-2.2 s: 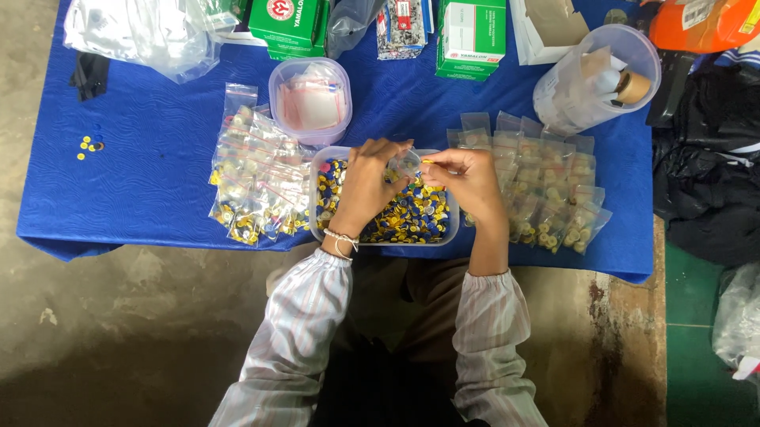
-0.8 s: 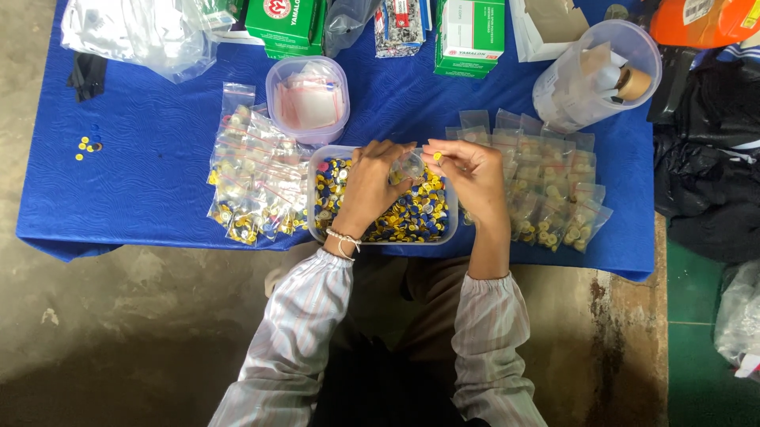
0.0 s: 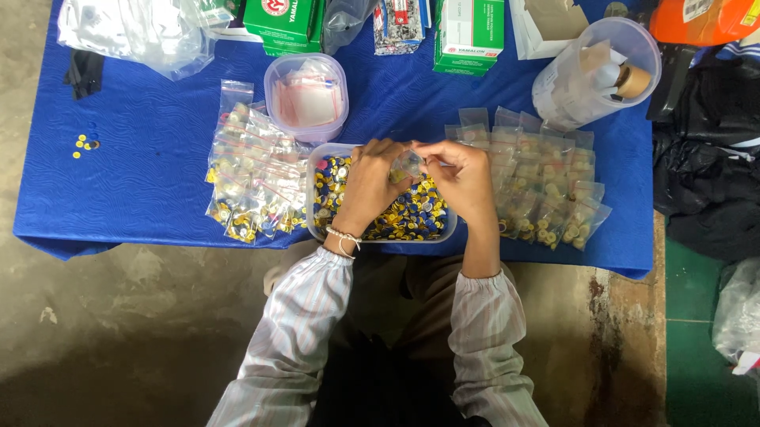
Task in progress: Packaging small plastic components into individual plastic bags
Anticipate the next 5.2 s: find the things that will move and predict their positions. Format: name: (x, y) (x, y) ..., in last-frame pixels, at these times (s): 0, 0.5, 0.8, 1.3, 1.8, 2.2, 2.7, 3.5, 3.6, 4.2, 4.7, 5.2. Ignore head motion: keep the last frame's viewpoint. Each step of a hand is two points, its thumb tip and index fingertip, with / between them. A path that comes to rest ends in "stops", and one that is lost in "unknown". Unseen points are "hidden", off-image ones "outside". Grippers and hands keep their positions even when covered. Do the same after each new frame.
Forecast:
small clear zip bag: (406, 165) (405, 161) (405, 161) (419, 160) (408, 162) (388, 152) (384, 145) (390, 157) (398, 160) (406, 165) stops
left hand: (409, 182)/(412, 151) (411, 178)/(410, 144) (423, 173)/(418, 138) (404, 166)/(414, 156) (413, 178)/(411, 144) (397, 159)/(394, 142) (388, 159)/(383, 142) (398, 166)/(394, 151) (404, 175)/(401, 154) (412, 183)/(413, 149) stops
right hand: (430, 160)/(413, 146) (433, 154)/(425, 143) (431, 158)/(427, 148) (447, 154)/(446, 146) (428, 161)/(422, 155) (427, 152)/(422, 151) (397, 180)/(398, 172) (427, 160)/(433, 144) (429, 158)/(436, 140) (423, 158)/(430, 140) (420, 163)/(426, 142) (432, 154)/(433, 138)

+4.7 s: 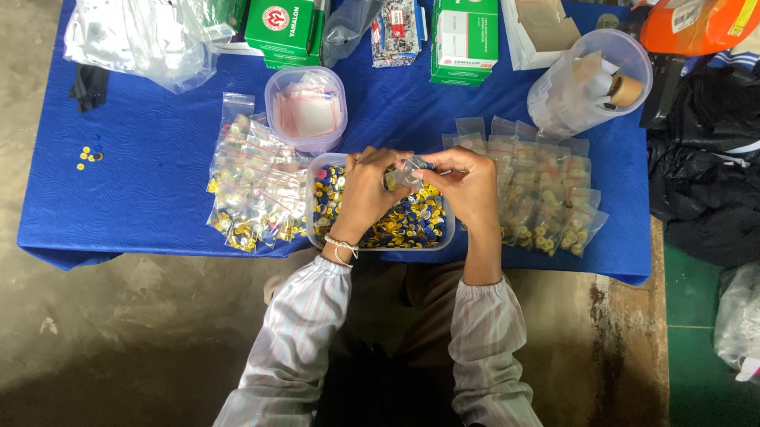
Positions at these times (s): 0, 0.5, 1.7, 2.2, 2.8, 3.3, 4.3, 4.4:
small clear zip bag: (404, 173) (405, 174) (403, 173) (405, 172) (381, 150) (379, 150) (392, 170) (397, 172)
left hand: (408, 191)/(410, 158) (407, 190)/(410, 158) (407, 190)/(410, 156) (410, 189)/(411, 156) (393, 164)/(382, 145) (387, 167)/(379, 149) (394, 186)/(399, 152) (396, 192)/(403, 155)
right hand: (416, 172)/(422, 152) (429, 164)/(429, 148) (425, 168)/(417, 150) (425, 164)/(422, 155) (423, 177)/(417, 176) (405, 196)/(403, 192) (422, 173)/(426, 154) (421, 172)/(424, 155)

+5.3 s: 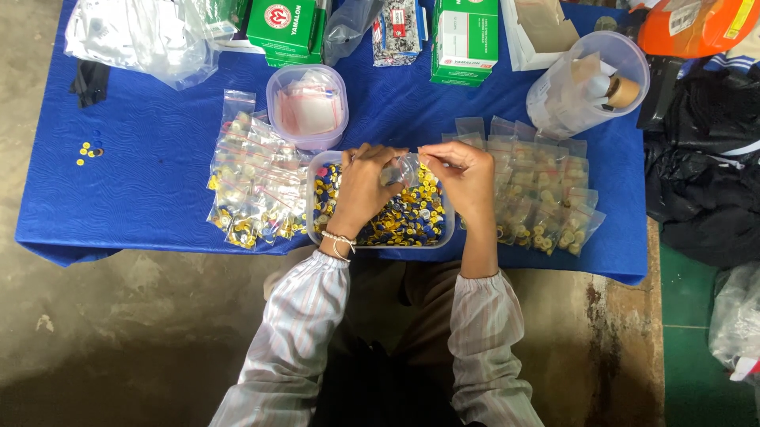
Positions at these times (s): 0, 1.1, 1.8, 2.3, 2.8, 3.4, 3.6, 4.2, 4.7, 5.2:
small clear zip bag: (399, 170) (403, 171) (403, 171) (402, 169) (402, 164) (398, 163) (415, 153) (426, 152) (424, 149) (397, 158)
left hand: (400, 187)/(406, 153) (404, 186)/(407, 156) (402, 186)/(406, 154) (401, 186)/(405, 153) (405, 181)/(404, 151) (411, 176)/(405, 148) (416, 176)/(416, 149) (403, 168)/(408, 143) (405, 165)/(403, 131) (401, 167)/(400, 148)
right hand: (422, 160)/(420, 144) (416, 161)/(418, 146) (425, 154)/(422, 145) (422, 161)/(413, 147) (422, 157)/(417, 142) (405, 170)/(408, 163) (437, 153)/(431, 151) (452, 146)/(451, 146) (426, 158)/(421, 153) (415, 167)/(406, 153)

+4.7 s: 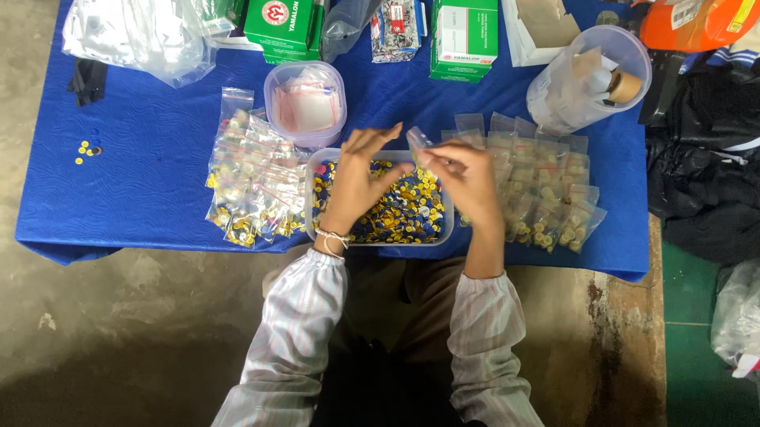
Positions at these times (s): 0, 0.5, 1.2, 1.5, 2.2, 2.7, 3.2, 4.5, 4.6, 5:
small clear zip bag: (420, 146) (394, 156) (360, 132) (361, 134) (367, 139) (379, 157) (394, 167) stops
pinch of yellow plastic rings: hidden hidden hidden hidden (381, 195) (418, 166) (417, 166) (421, 164) (421, 162) (416, 166)
left hand: (402, 163)/(400, 128) (397, 165)/(396, 145) (366, 141)/(353, 118) (368, 144)/(355, 118) (370, 145)/(364, 120) (385, 161)/(387, 144) (397, 175)/(402, 153) stops
right hand: (423, 155)/(418, 150) (412, 165)/(402, 150) (390, 205)/(392, 199) (397, 193)/(393, 191) (376, 199)/(385, 198) (416, 177)/(417, 164) (412, 175)/(416, 163) (415, 169)/(415, 160) (417, 168)/(415, 158) (416, 173)/(409, 159)

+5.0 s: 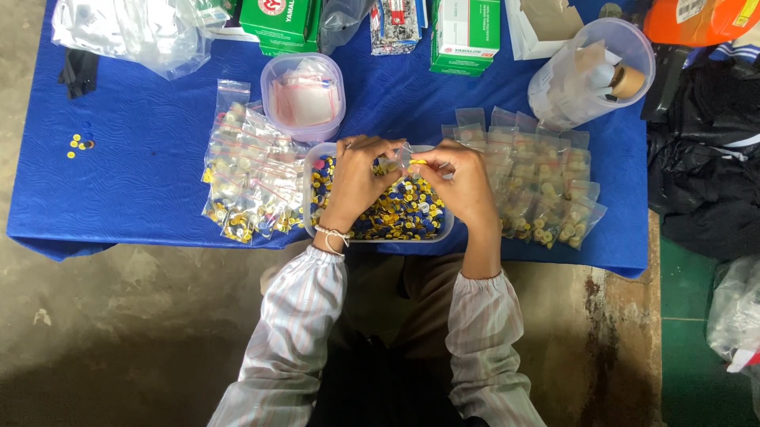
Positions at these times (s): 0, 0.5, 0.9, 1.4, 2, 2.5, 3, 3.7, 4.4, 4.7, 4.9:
small clear zip bag: (395, 160) (395, 159) (396, 159) (396, 159) (397, 161) (397, 161) (399, 163) (406, 156) (388, 143) (384, 137) (382, 136)
left hand: (400, 172)/(403, 145) (399, 171)/(402, 146) (399, 172)/(404, 146) (398, 172)/(404, 145) (398, 169)/(406, 150) (399, 171)/(406, 149) (399, 172)/(406, 150) (405, 168)/(412, 143) (392, 150)/(389, 136) (383, 146)/(378, 112) (382, 148)/(376, 112)
right hand: (417, 168)/(411, 154) (417, 170)/(414, 153) (418, 170)/(413, 152) (417, 170)/(415, 149) (422, 167)/(415, 153) (420, 165)/(411, 151) (416, 160)/(410, 147) (412, 168)/(413, 158) (417, 148)/(416, 146) (387, 196)/(391, 200) (377, 201)/(382, 205)

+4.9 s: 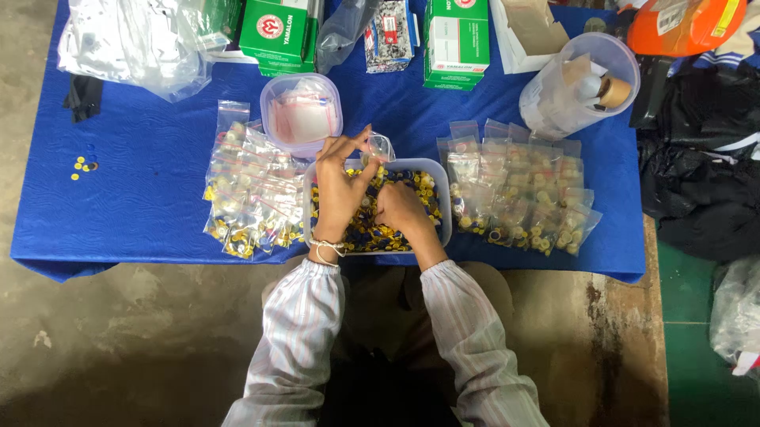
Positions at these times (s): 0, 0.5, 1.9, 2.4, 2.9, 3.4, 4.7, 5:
small clear zip bag: (378, 149) (378, 151) (404, 166) (417, 157) (416, 157) (403, 157) (344, 137) (347, 139)
left hand: (378, 161)/(371, 126) (380, 161)/(376, 141) (412, 178)/(407, 161) (396, 172)/(404, 171) (386, 166)/(397, 152) (409, 182)/(396, 136) (355, 143)/(330, 114) (361, 147)/(334, 115)
right hand: (375, 212)/(380, 216) (382, 201)/(382, 197) (418, 171)/(417, 164) (442, 151)/(440, 151) (444, 150)/(445, 145) (410, 166)/(408, 159) (363, 201)/(365, 198) (341, 205)/(343, 207)

